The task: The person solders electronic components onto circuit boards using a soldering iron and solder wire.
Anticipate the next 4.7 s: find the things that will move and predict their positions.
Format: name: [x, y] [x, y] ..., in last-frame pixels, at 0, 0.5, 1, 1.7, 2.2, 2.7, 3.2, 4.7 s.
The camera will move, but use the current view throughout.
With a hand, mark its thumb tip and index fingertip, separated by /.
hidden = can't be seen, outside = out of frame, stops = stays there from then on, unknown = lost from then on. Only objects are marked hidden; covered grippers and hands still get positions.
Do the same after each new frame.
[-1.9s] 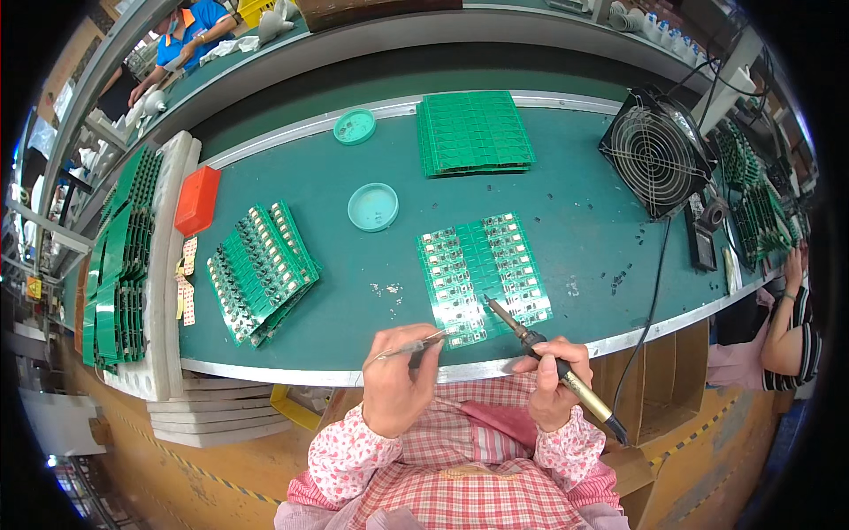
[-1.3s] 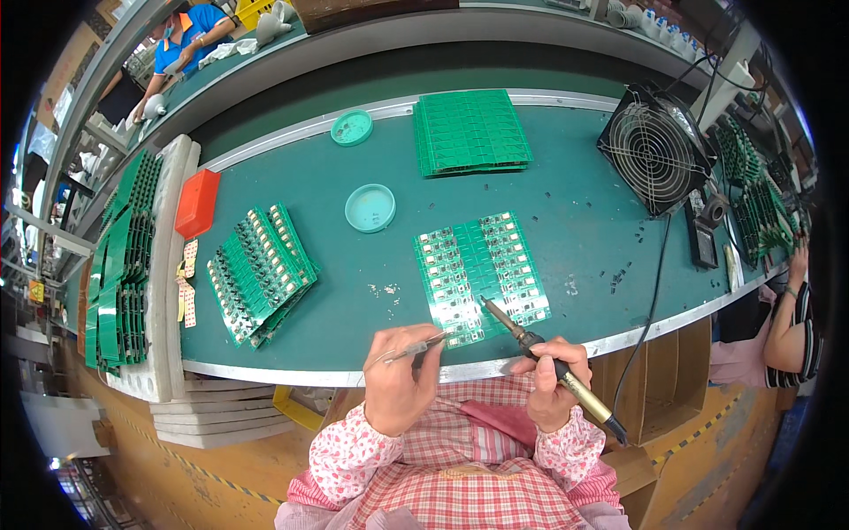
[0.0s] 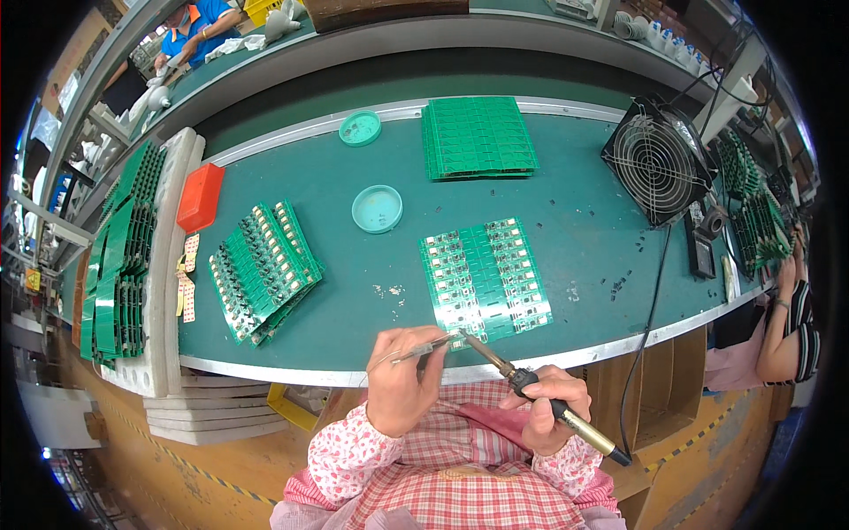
soldering iron: [545, 396] [540, 390] [540, 389] [556, 384] [516, 327] [528, 332] [528, 333] [554, 376]
metal tweezers: [423, 350] [421, 350] [422, 351] [426, 350] [385, 342] [361, 327] [364, 327] [420, 349]
thin solder wire: [395, 354] [395, 354] [394, 355] [397, 353] [366, 348] [344, 334] [345, 334] [395, 354]
left hand: [439, 349]/[439, 336] [437, 350]/[439, 338] [437, 350]/[439, 338] [439, 349]/[442, 338] [409, 340]/[407, 330] [381, 328]/[376, 318] [383, 328]/[380, 317] [436, 348]/[438, 336]
right hand: [528, 398]/[528, 387] [514, 379]/[515, 375] [515, 377]/[515, 375] [533, 376]/[533, 369] [502, 337]/[498, 308] [510, 335]/[511, 309] [516, 334]/[517, 313] [532, 372]/[540, 360]

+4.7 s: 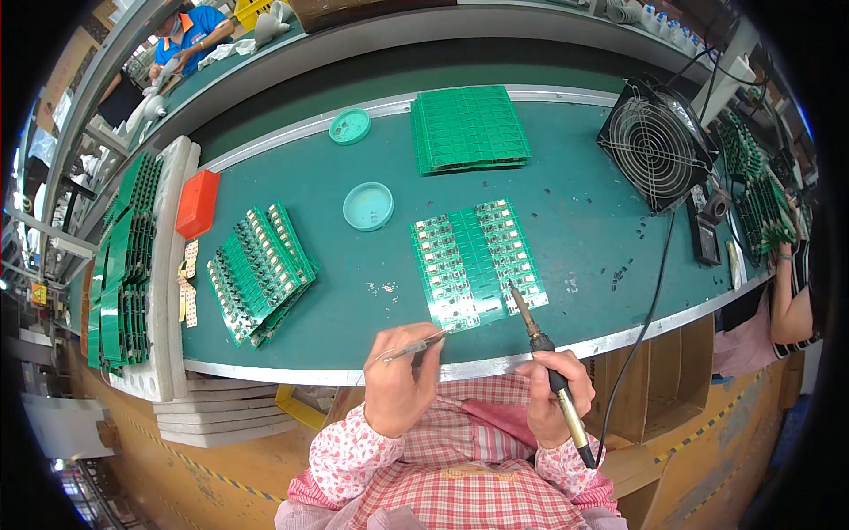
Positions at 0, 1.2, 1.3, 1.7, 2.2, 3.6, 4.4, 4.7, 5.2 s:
soldering iron: [553, 371] [534, 399] [533, 400] [532, 395] [507, 408] [582, 309] [505, 247] [474, 314] [523, 344]
green circuit board panel: [478, 265] [478, 265] [478, 265] [478, 265] [478, 265] [490, 262] [538, 308] [511, 306] [514, 311]
metal tweezers: [417, 346] [420, 346] [420, 346] [419, 345] [420, 346] [420, 342] [396, 349] [430, 359] [424, 384]
thin solder wire: [391, 351] [393, 350] [393, 350] [392, 350] [393, 350] [395, 342] [376, 351] [396, 360] [383, 377]
left hand: [433, 344]/[434, 332] [437, 346]/[436, 333] [437, 346]/[436, 333] [434, 345]/[435, 331] [435, 345]/[438, 332] [440, 349]/[439, 337] [421, 357]/[418, 344] [448, 365]/[441, 347] [428, 390]/[435, 372]
right hand: [530, 367]/[538, 355] [512, 401]/[518, 390] [510, 402]/[518, 388] [504, 385]/[507, 378] [487, 398]/[490, 387] [543, 308]/[570, 286] [500, 261]/[481, 246] [460, 343]/[457, 324] [507, 371]/[509, 353]

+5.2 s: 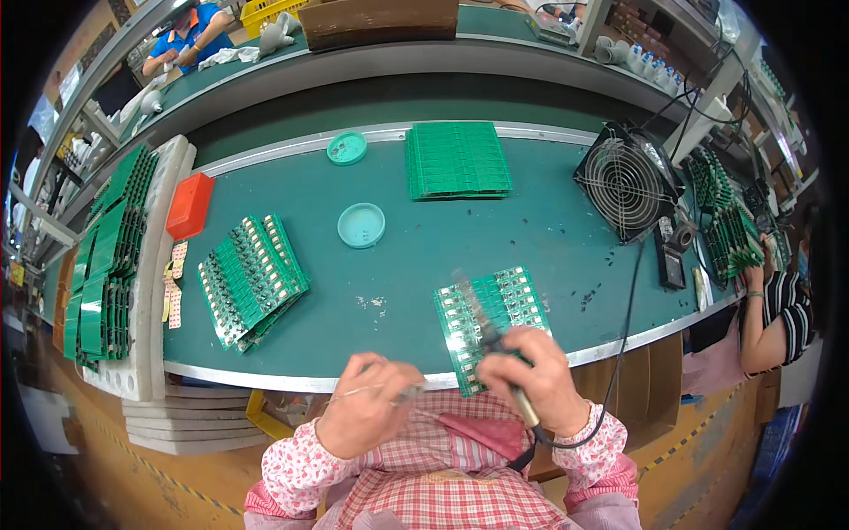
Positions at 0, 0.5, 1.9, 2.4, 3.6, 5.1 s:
soldering iron: [501, 358] [520, 332] [530, 340] [546, 356] [529, 350] [507, 364]
green circuit board panel: [494, 327] [476, 335] [475, 343] [478, 341] stops
metal tweezers: [407, 395] [350, 349] [382, 326] [399, 322] [402, 325] [406, 327]
thin solder wire: [369, 387] [338, 350] [362, 329] [379, 328] stops
left hand: [410, 401]/[419, 383] [376, 354]/[371, 340] [398, 326]/[396, 318] [412, 325]/[413, 315] stops
right hand: [485, 384]/[488, 366] [489, 360]/[504, 319] [497, 370]/[514, 329] [526, 355]/[535, 335] [516, 359]/[518, 339] [471, 360]/[479, 345]

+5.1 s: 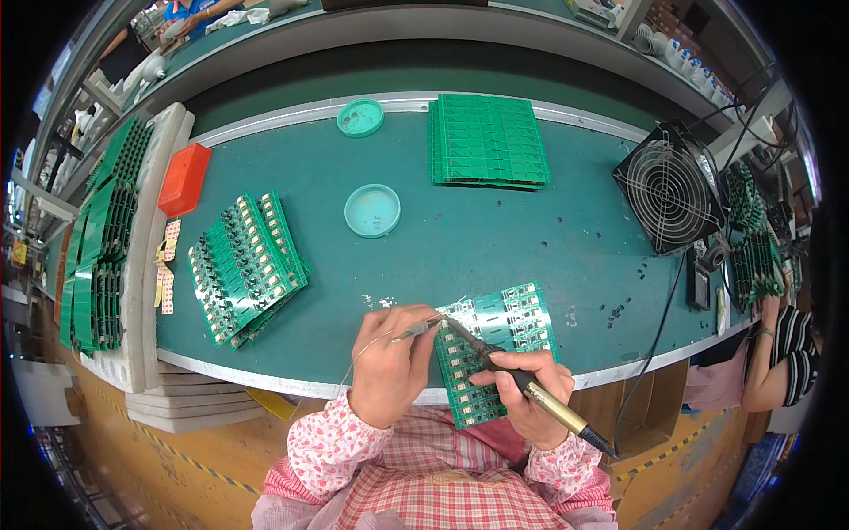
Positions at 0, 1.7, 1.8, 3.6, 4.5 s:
soldering iron: [525, 382] [538, 364] [538, 364] [539, 384] [523, 379]
metal tweezers: [417, 330] [358, 321] [358, 321] [407, 324] [410, 323]
thin solder wire: [389, 335] [338, 329] [338, 329] [379, 332] [381, 332]
left hand: [429, 329]/[431, 317] [380, 326]/[375, 315] [380, 325]/[376, 315] [421, 326]/[423, 315] [423, 325]/[424, 315]
right hand: [486, 374]/[497, 358] [518, 360]/[529, 344] [518, 360]/[529, 344] [511, 390]/[521, 372] [502, 373]/[501, 363]

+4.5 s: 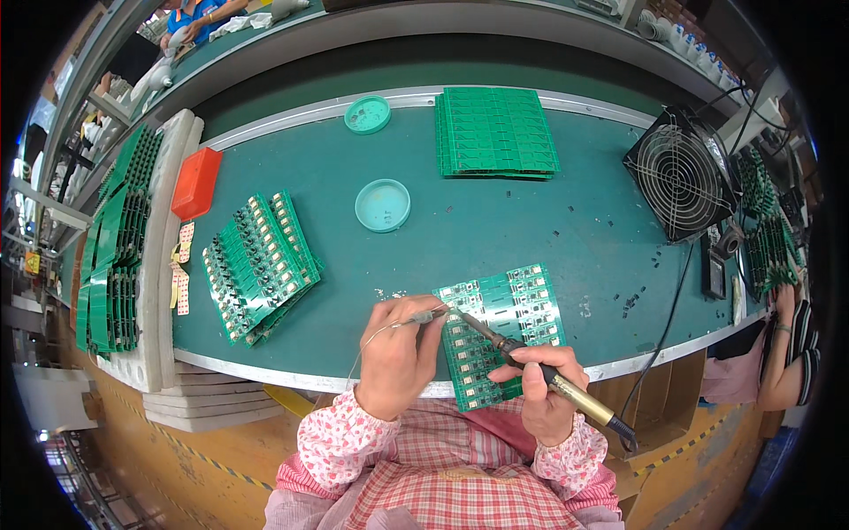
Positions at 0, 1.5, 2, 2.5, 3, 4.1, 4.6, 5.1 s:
soldering iron: [537, 371] [555, 373] [555, 365] [554, 365] [554, 365] [557, 369] [548, 386] [545, 390]
metal tweezers: [423, 317] [426, 315] [372, 318] [372, 318] hidden hidden hidden [424, 334]
thin solder wire: [394, 326] [395, 324] [348, 325] [349, 327] hidden hidden hidden [394, 342]
left hand: [436, 319]/[436, 309] [440, 319]/[439, 310] [395, 323]/[391, 309] [390, 320]/[389, 310] unknown
right hand: [515, 365]/[515, 355] [531, 365]/[534, 352] [531, 358]/[540, 342] [533, 359]/[542, 343] [532, 360]/[543, 342] [533, 363]/[543, 345] [527, 397]/[531, 378] [524, 398]/[526, 380]

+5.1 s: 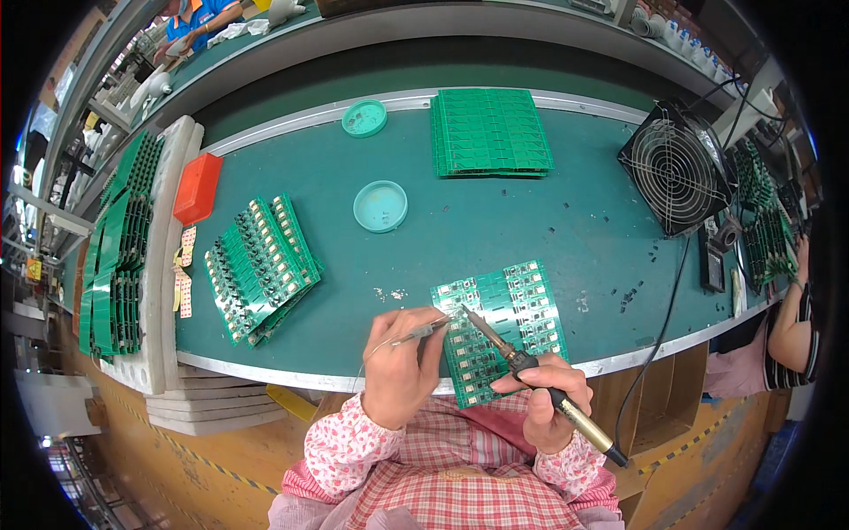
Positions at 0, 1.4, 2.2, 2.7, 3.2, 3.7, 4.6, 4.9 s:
soldering iron: [544, 384] [537, 375] [553, 383] [551, 370] stops
metal tweezers: [423, 331] [426, 334] [427, 332] [389, 326] [371, 322] stops
thin solder wire: [394, 339] [395, 339] [398, 338] [369, 333] [350, 329] stops
left hand: [437, 330]/[438, 319] [442, 332]/[443, 321] [444, 331]/[446, 318] [411, 327]/[408, 316] [388, 324]/[388, 312] stops
right hand: [523, 392]/[524, 375] [509, 361]/[510, 351] [527, 370]/[529, 357] [530, 362]/[536, 347] stops

